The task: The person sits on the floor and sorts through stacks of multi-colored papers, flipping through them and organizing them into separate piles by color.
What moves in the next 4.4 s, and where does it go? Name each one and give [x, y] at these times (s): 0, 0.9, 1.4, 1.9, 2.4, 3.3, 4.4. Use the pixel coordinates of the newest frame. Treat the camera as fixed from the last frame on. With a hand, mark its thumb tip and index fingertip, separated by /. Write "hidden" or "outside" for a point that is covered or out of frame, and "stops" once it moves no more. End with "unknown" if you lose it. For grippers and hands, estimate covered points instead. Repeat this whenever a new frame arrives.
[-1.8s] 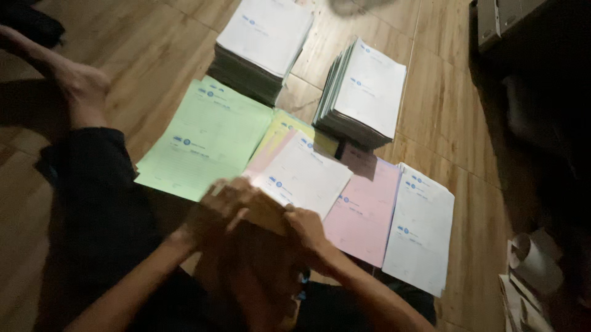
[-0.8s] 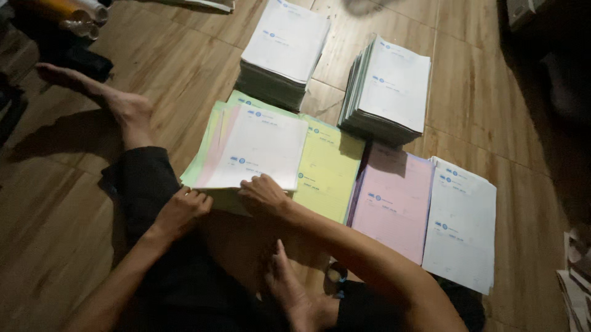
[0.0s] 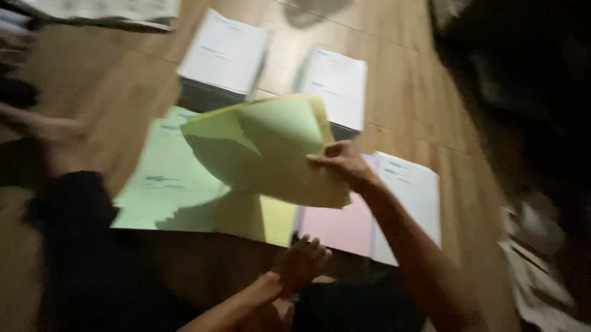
bundle of multi-colored paper forms: [268, 152] [410, 198] [411, 216] [446, 165] [351, 200] [290, 129] [219, 74]
left hand: [318, 268]/[327, 256] [394, 249]/[389, 254] [396, 231]/[395, 222] [322, 240]/[324, 240] [319, 228]/[322, 231] [229, 229]/[230, 231] [147, 226]/[142, 227]
right hand: [307, 163]/[329, 170] [417, 254]/[431, 259] [421, 260]/[421, 259] [452, 167]/[458, 170] [350, 237]/[353, 237] [279, 155]/[260, 131] [205, 118]/[205, 111]

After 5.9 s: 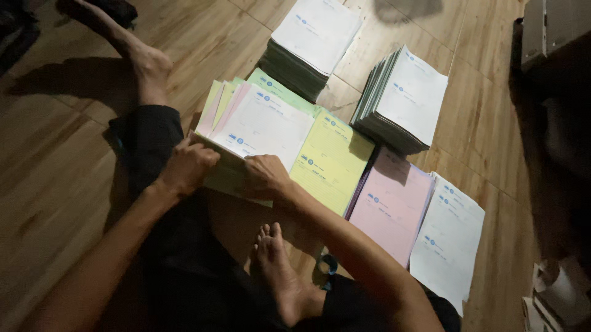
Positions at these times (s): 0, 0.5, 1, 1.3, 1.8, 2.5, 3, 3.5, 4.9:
bundle of multi-colored paper forms: [257, 131] [341, 135] [570, 218] [460, 243] [457, 240] [400, 209] [396, 208] [472, 146] [340, 174]
left hand: [208, 170]/[212, 167] [336, 225]/[335, 226] [431, 288]/[429, 282] [441, 279]/[430, 280] [398, 253]/[410, 236] [365, 246]/[364, 250] [354, 232]/[364, 210] [310, 216]/[311, 212] [315, 183]/[310, 176]
right hand: [241, 182]/[250, 174] [388, 164]/[390, 167] [569, 236]/outside [455, 280]/[459, 272] [470, 269]/[473, 267] [381, 245]/[388, 244] [412, 241]/[415, 241] [472, 143]/[480, 143] [324, 198]/[326, 200]

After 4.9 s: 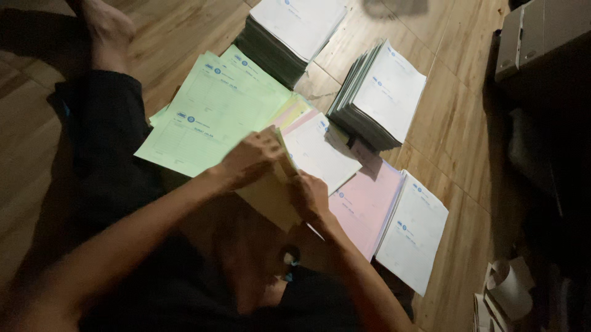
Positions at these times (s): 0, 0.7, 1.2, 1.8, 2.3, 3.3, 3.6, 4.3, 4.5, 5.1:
bundle of multi-colored paper forms: [309, 161] [340, 95] [219, 120] [397, 159] [500, 206] [418, 235] [438, 226] [373, 212] [363, 200] [343, 163]
left hand: [282, 167]/[278, 161] [183, 171]/[179, 173] [183, 152]/[183, 154] [354, 274]/[359, 266] [402, 284]/[399, 278] [381, 257]/[390, 242] [332, 237]/[329, 236] [348, 223]/[352, 225] [296, 222]/[310, 202] [254, 209]/[254, 207]
right hand: [292, 185]/[295, 188] [344, 81]/[343, 68] [212, 166]/[220, 163] [448, 173]/[464, 194] [448, 235]/[462, 243] [423, 276]/[429, 284] [436, 238]/[440, 240] [353, 248]/[359, 253] [371, 234]/[378, 239] [319, 191]/[314, 165]

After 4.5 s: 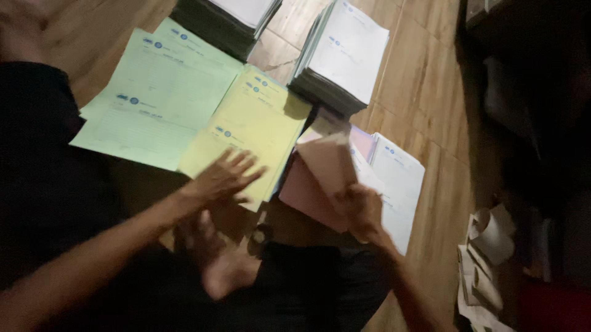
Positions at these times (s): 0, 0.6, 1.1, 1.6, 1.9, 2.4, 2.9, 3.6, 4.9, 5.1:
bundle of multi-colored paper forms: [331, 166] [298, 129] [251, 136] [216, 42] [157, 89] [152, 86] [374, 145] [408, 194] [347, 176] [346, 175]
left hand: [257, 196]/[269, 174] [216, 191]/[216, 188] [203, 158]/[204, 149] [121, 160]/[118, 165] [122, 169]/[116, 174] [153, 120]/[151, 111] [351, 245]/[357, 229] [372, 244]/[371, 244] [304, 208]/[302, 212] [310, 201]/[308, 204]
right hand: [342, 200]/[349, 204] [278, 162]/[268, 135] [256, 173]/[263, 173] [198, 22]/[207, 65] [146, 140]/[145, 135] [190, 121]/[199, 130] [417, 139]/[429, 142] [391, 247]/[395, 247] [331, 221]/[332, 223] [324, 231]/[335, 233]

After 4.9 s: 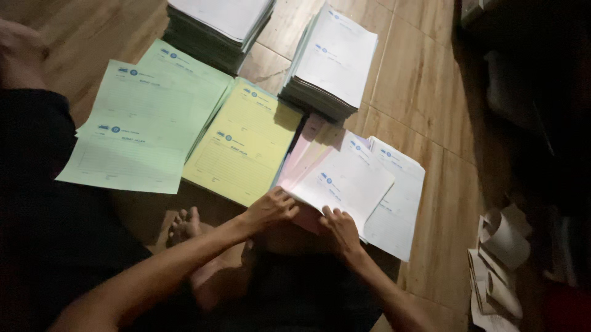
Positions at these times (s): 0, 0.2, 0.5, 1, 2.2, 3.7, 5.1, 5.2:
bundle of multi-colored paper forms: [340, 177] [338, 175] [338, 173] [342, 161] [251, 133] [261, 124] [408, 195] [408, 195]
left hand: [296, 211]/[294, 215] [300, 203]/[298, 206] [300, 196]/[299, 190] [222, 188]/[222, 185] [176, 175]/[176, 150] [297, 246]/[297, 239] [386, 247]/[400, 244] [387, 248]/[383, 245]
right hand: [327, 223]/[328, 226] [320, 234]/[332, 235] [326, 222]/[334, 223] [351, 181]/[358, 174] [254, 166]/[260, 172] [310, 125]/[325, 131] [412, 253]/[408, 248] [419, 250]/[414, 240]

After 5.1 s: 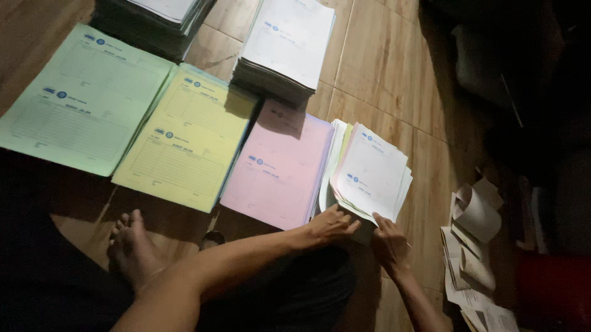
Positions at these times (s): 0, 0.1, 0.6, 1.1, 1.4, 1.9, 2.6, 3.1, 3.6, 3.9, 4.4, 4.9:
bundle of multi-colored paper forms: [371, 175] [371, 175] [367, 174] [361, 170] [360, 148] [292, 165] [281, 159] [274, 139] [195, 140] [192, 138] [207, 73] [60, 83]
left hand: [350, 231]/[363, 227] [351, 232]/[348, 229] [352, 217]/[349, 221] [262, 213]/[267, 204] [254, 208]/[250, 212] [247, 211]/[245, 219] [246, 191]/[246, 194] [157, 192]/[159, 189] [147, 195]/[154, 198] [140, 169]/[138, 161] [46, 157]/[47, 161] [134, 222]/[131, 195]
right hand: [379, 234]/[375, 230] [385, 231]/[380, 221] [364, 241]/[375, 235] [369, 211]/[372, 209] [353, 163]/[358, 165] [282, 214]/[276, 212] [276, 228]/[283, 223] [287, 163]/[287, 156] [186, 195]/[187, 191] [190, 193]/[198, 193] [234, 57]/[229, 52] [51, 140]/[51, 144]

